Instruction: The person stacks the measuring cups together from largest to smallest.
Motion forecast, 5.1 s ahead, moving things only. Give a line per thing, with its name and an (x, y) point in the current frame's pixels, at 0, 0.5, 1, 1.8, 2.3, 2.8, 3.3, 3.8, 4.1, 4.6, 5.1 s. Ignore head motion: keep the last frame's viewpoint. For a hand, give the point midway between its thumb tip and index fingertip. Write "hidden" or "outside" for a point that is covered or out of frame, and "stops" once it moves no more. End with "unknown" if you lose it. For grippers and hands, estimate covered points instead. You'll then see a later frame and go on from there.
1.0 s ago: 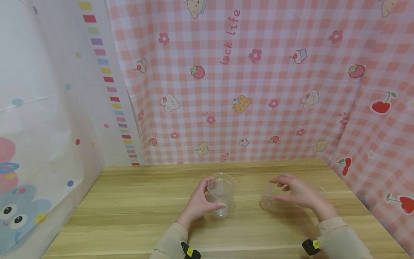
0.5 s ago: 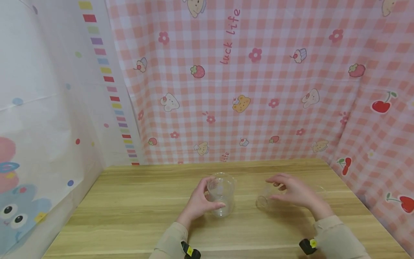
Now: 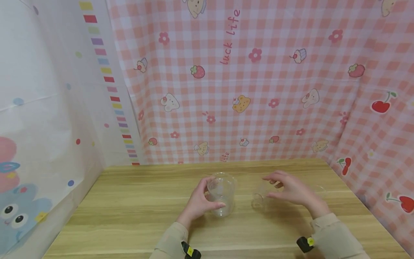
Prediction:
medium clear measuring cup: (263, 195) (260, 190) (259, 182) (256, 176) (253, 172) (248, 171) (241, 170) (232, 173) (228, 175) (224, 179) (222, 184)
right hand: (261, 184) (258, 181) (257, 176) (254, 169) (251, 167) (248, 165) (242, 164) (232, 166) (228, 168) (223, 172) (221, 176)

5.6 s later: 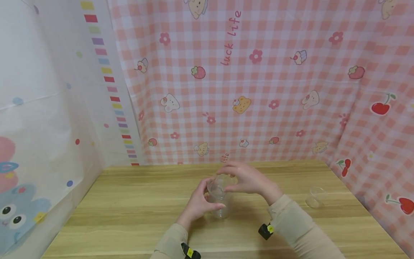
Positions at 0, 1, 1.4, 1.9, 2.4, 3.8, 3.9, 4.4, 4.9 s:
right hand: (219, 180) (217, 185) (217, 186) (216, 187) stops

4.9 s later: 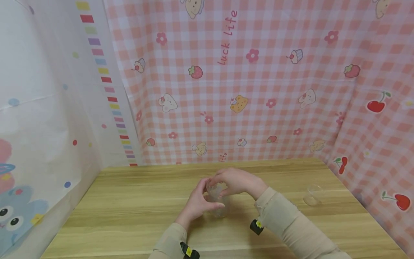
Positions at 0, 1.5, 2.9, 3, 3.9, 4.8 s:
right hand: (214, 189) (214, 184) (230, 176) (232, 176) (251, 175) (271, 177)

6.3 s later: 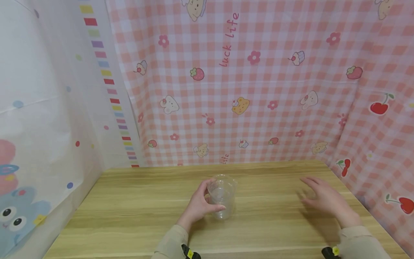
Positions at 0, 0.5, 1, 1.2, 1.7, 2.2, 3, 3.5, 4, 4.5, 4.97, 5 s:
small clear measuring cup: (315, 197) (315, 197) (315, 197) (315, 197) (315, 198) (315, 198) (309, 198) (302, 198) (294, 197) (287, 196) (282, 195) (281, 195)
right hand: (296, 187) (300, 188) (305, 189) (306, 189) (308, 189) (307, 190) (300, 190) (294, 189) (287, 188) (281, 187) (276, 186) (275, 186)

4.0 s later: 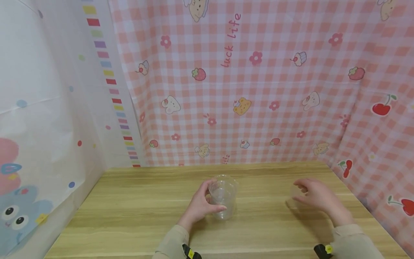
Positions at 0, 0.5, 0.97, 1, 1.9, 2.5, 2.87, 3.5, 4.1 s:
small clear measuring cup: (296, 198) (289, 197) (283, 196) (283, 196) (273, 191) (266, 185) (263, 182) (259, 176) (251, 172)
right hand: (288, 189) (282, 188) (277, 187) (277, 187) (266, 183) (260, 180) (258, 178) (253, 172) (247, 169)

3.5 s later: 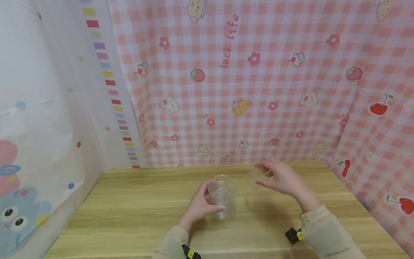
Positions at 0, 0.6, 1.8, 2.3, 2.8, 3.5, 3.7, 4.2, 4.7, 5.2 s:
small clear measuring cup: (258, 176) (250, 172) (228, 179) (224, 185) (222, 190) (220, 192) stops
right hand: (252, 172) (246, 169) (224, 176) (220, 181) (219, 185) (217, 188) stops

